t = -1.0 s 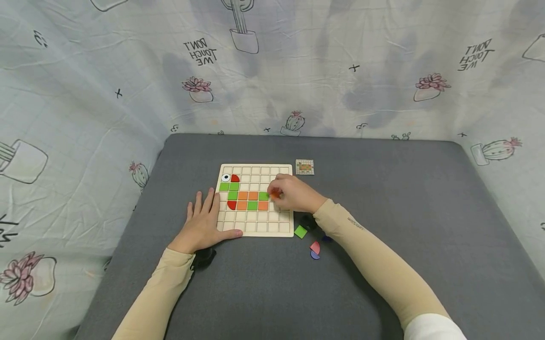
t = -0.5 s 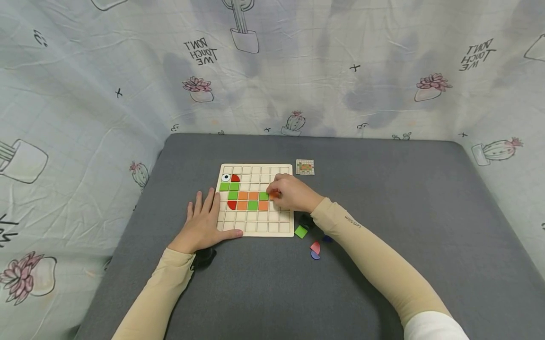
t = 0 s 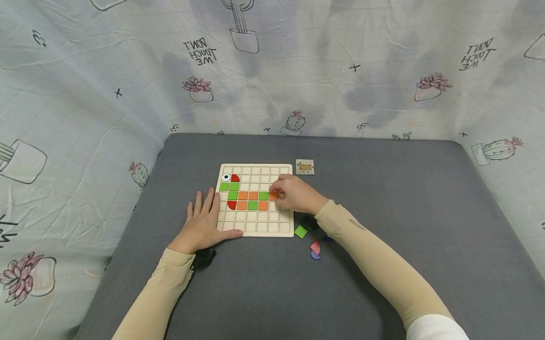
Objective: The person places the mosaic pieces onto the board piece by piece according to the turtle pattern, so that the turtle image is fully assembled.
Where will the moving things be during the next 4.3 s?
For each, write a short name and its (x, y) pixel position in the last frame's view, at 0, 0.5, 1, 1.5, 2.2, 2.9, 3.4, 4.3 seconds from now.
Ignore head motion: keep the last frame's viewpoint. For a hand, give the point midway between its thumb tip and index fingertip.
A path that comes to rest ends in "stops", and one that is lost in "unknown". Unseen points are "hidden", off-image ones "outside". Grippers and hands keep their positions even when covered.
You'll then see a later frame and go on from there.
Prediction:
green square tile: (301, 231) (301, 231) (301, 231) (301, 231) (302, 232) (303, 232) (295, 217) (274, 202)
right hand: (271, 198) (281, 206) (293, 223) (295, 233) (297, 236) (296, 236) (289, 222) (267, 207)

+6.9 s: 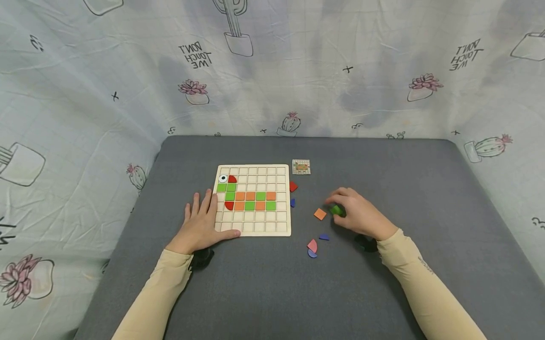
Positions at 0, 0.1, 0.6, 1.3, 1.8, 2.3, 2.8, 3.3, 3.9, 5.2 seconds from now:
green square tile: (336, 211) (336, 210) (335, 212) (332, 211) (314, 203) (284, 194) (265, 186) (254, 184) stops
right hand: (329, 212) (330, 213) (330, 215) (326, 216) (309, 207) (279, 198) (258, 190) (246, 188) (243, 190) (268, 183)

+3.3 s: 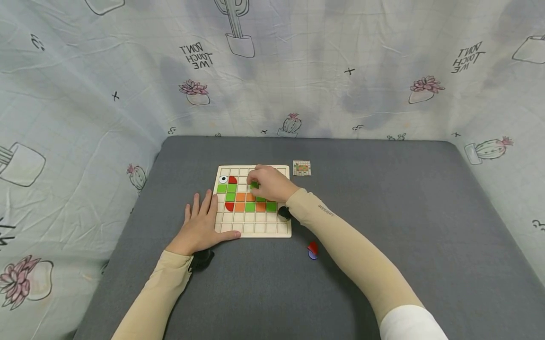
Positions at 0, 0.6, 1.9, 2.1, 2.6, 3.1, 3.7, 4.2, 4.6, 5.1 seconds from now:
right hand: (247, 189) (243, 191) (269, 185) (278, 183) (294, 181) (306, 198) (315, 218) (316, 222) (317, 225) (312, 223)

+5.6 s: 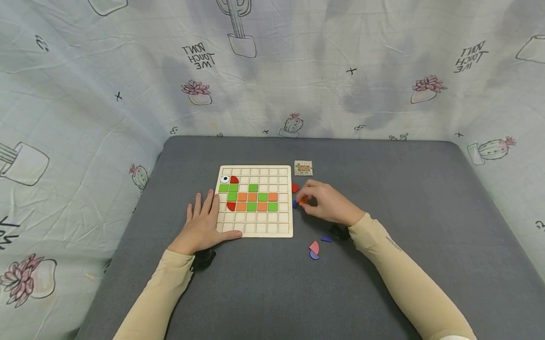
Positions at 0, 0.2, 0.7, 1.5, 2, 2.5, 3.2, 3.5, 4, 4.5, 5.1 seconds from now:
orange square tile: (303, 200) (295, 192) (278, 183) (263, 185) stops
right hand: (298, 207) (289, 199) (270, 188) (256, 189) (258, 191) (260, 187) (292, 182) (292, 188) (292, 190) (292, 192) (292, 196)

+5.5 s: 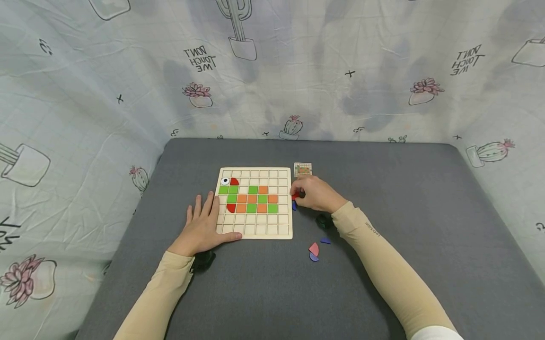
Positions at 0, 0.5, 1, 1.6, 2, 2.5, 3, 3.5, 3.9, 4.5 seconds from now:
red quarter-circle tile: (295, 195) (289, 187) (261, 186) (244, 187) stops
right hand: (291, 199) (284, 192) (254, 190) (238, 192) (238, 192) (237, 192) (237, 192) (240, 186) (252, 188) (271, 205)

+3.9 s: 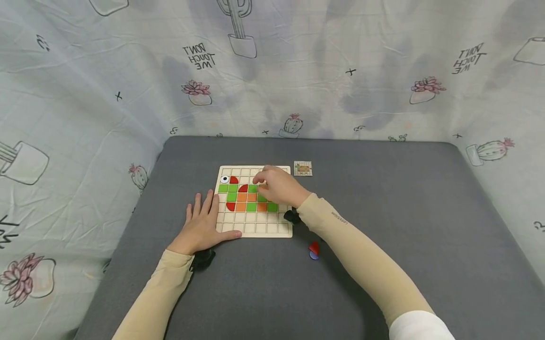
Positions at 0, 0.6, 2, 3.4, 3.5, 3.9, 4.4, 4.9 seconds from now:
red quarter-circle tile: (314, 247) (314, 247) (316, 252) (320, 247) (320, 246) (314, 233) (295, 208) (281, 192)
right hand: (252, 187) (272, 204) (312, 256) (313, 252) (313, 252) (307, 238) (289, 214) (275, 197)

